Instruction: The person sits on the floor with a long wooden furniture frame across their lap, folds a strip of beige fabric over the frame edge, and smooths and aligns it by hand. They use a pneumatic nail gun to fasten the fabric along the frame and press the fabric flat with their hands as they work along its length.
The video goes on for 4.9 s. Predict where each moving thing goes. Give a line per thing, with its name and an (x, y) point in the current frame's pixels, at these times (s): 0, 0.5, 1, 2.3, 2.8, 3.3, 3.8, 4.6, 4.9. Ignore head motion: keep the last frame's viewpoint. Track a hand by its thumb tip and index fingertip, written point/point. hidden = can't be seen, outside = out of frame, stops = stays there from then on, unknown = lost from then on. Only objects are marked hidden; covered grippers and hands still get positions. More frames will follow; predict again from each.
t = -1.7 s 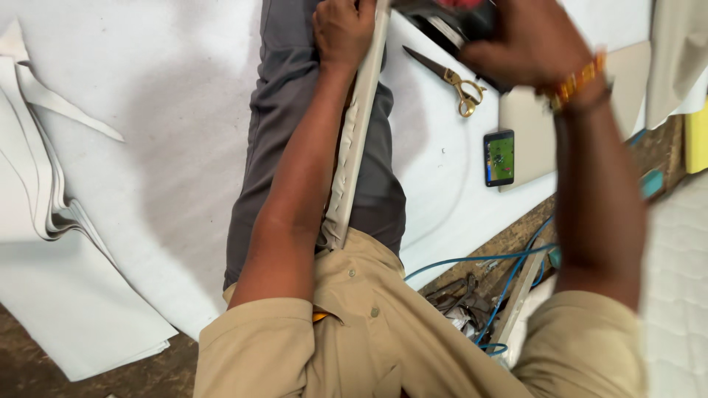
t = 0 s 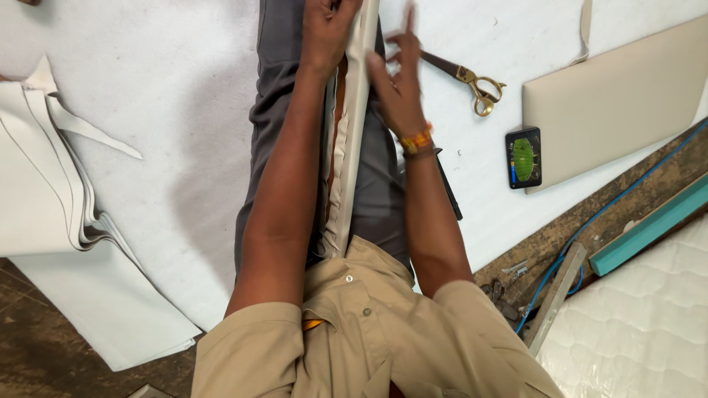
long wooden frame covered in beige fabric: (353, 94) (357, 91) (360, 87) (356, 59) (344, 85) (333, 90) (332, 100) (345, 97) (358, 95)
red and grey pneumatic nail gun: (445, 188) (426, 178) (460, 76) (477, 63) (427, 174) (438, 183) (438, 183) (428, 177) (458, 168)
right hand: (375, 62)/(412, 17) (403, 196)/(413, 183) (476, 118)/(482, 64) (462, 104)/(495, 65) (406, 190)/(420, 177) (305, 112)/(365, 55) (316, 108)/(354, 62) (406, 198)/(422, 187) (450, 187)/(460, 175)

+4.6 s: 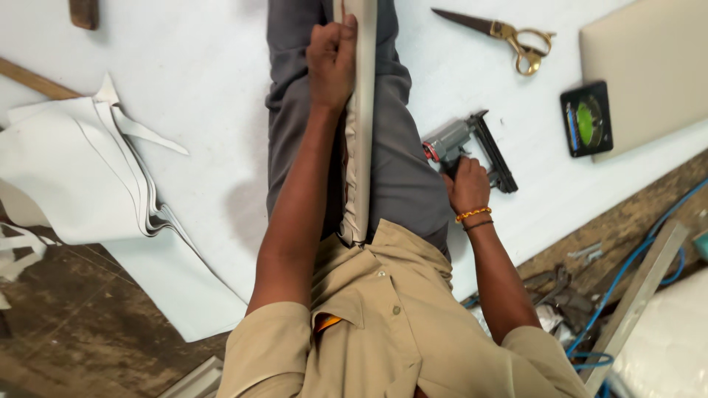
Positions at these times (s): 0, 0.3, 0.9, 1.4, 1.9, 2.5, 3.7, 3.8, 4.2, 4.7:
long wooden frame covered in beige fabric: (361, 72) (372, 67) (372, 54) (363, 53) (367, 63) (364, 59) (335, 71) (332, 59) (322, 50) (319, 69)
red and grey pneumatic nail gun: (467, 151) (496, 136) (401, 20) (488, 90) (448, 80) (400, 50) (508, 186) stops
left hand: (351, 20)/(346, 54) (378, 13)/(362, 50) (371, 10)/(366, 29) (369, 24)/(359, 45) (363, 39)/(352, 55) (358, 38)/(349, 47) (326, 102)/(327, 72) (323, 103)/(328, 75) (324, 103)/(331, 83) (305, 103)/(326, 81)
right hand: (444, 176)/(462, 163) (489, 159)/(500, 144) (441, 58)/(439, 26) (490, 123)/(505, 69) (468, 121)/(464, 72) (438, 92)/(443, 53) (367, 151)/(357, 124) (337, 116)/(322, 87) outside outside

